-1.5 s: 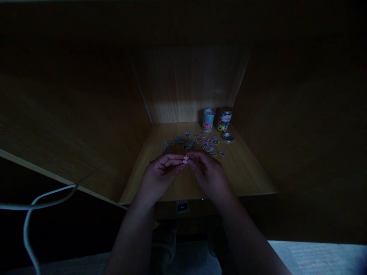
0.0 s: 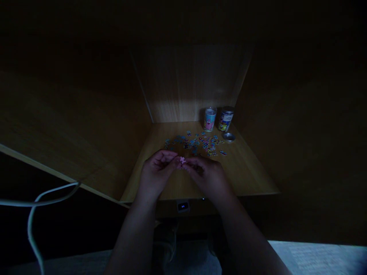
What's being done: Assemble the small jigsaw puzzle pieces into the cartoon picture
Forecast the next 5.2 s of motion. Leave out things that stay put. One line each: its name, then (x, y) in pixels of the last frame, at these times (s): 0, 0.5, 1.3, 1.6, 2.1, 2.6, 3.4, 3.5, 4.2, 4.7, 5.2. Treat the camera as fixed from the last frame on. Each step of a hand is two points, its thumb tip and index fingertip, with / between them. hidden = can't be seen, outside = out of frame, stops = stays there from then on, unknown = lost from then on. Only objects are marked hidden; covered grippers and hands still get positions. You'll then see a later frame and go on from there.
pink jigsaw piece: (182, 160) (199, 154) (188, 159) (186, 160) (187, 162) (188, 164) (192, 162) stops
left hand: (182, 159)/(177, 157) (175, 156)/(174, 155) (186, 163)/(186, 159) (184, 161)/(185, 158) (188, 168)/(188, 159) (188, 166)/(192, 161) (189, 167)/(196, 163) (188, 166)/(195, 163) (191, 170)/(195, 169) stops
right hand: (184, 167)/(181, 164) (199, 154)/(200, 159) (190, 161)/(191, 159) (189, 162)/(188, 163) (190, 160)/(188, 164) (203, 159)/(199, 161) (201, 161)/(198, 164) (201, 161)/(198, 164) (198, 164)/(197, 165) stops

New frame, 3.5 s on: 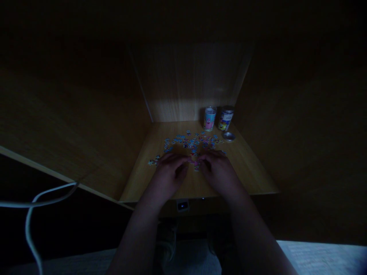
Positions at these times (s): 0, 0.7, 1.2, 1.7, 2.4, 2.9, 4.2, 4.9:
left hand: (187, 165)/(195, 163) (190, 169)/(195, 168) (190, 169)/(196, 169) (188, 169)/(195, 168) (189, 169)/(198, 168) (187, 166)/(191, 162) (187, 163)/(185, 165) (190, 166)/(194, 167)

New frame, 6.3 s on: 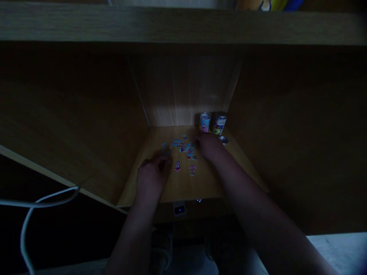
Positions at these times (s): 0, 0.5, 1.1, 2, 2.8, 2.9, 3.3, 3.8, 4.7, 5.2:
green and pink jigsaw piece: hidden hidden (186, 141) (176, 155) (176, 156) (176, 156) (176, 156) (177, 159) (187, 171) (189, 171)
left hand: (167, 161)/(168, 161) (167, 164)/(169, 164) (169, 161)/(169, 161) (174, 161)/(174, 155) (175, 161)/(175, 157) (175, 161)/(175, 157) (174, 161)/(176, 157) (177, 164)/(177, 158) (186, 173)/(189, 169) (186, 174)/(189, 170)
right hand: (198, 143)/(195, 145) (194, 144)/(191, 145) (185, 142)/(183, 143) (174, 154)/(175, 154) (175, 151)/(178, 158) (175, 152)/(177, 158) (174, 154)/(178, 159) (174, 156)/(179, 161) (177, 152)/(180, 157) (197, 160)/(197, 164)

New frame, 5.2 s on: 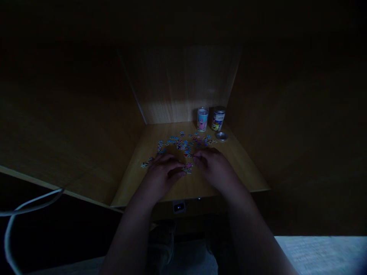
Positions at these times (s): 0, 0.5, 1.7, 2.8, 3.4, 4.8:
left hand: (183, 172)/(185, 168) (183, 172)/(184, 174) (188, 177)/(190, 177) (186, 175)/(189, 173) (163, 167)/(166, 168) (168, 161)/(173, 158)
right hand: (194, 158)/(193, 162) (197, 166)/(189, 168) (196, 167)/(190, 172) (196, 168)/(188, 173) (202, 167)/(194, 169) (198, 165)/(193, 168)

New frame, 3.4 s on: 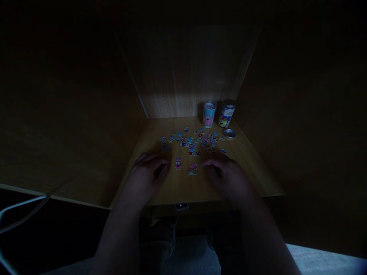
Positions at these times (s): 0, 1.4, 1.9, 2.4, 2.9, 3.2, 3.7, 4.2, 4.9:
pink jigsaw piece: hidden hidden (167, 160) (166, 165) (167, 174) (176, 161) (191, 166) stops
left hand: (166, 166)/(170, 166) (173, 160)/(177, 156) (161, 161)/(164, 159) (163, 168)/(162, 174) (168, 174)/(163, 180) (179, 166)/(174, 164) (191, 166)/(191, 162) (188, 162)/(189, 161) (189, 165)/(192, 165)
right hand: (209, 167)/(201, 168) (205, 164)/(199, 168) (206, 165)/(200, 168) (206, 165)/(199, 168) (206, 165)/(199, 168) (204, 165)/(197, 166) (197, 171)/(194, 167) (199, 169)/(193, 171) (201, 171)/(193, 175)

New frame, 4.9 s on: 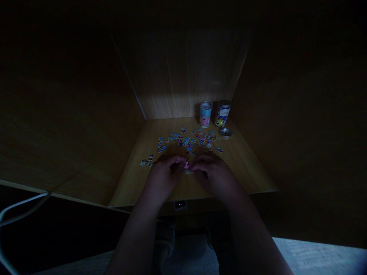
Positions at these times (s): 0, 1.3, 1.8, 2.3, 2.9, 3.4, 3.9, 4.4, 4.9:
left hand: (185, 164)/(188, 165) (183, 169)/(192, 172) (158, 163)/(167, 160) (158, 161)/(165, 160) (159, 162)/(166, 161) (158, 163)/(166, 161) (158, 162)/(166, 161) (140, 158)/(147, 156) (131, 158)/(137, 149)
right hand: (197, 170)/(189, 174) (197, 170)/(189, 174) (208, 159)/(200, 162) stops

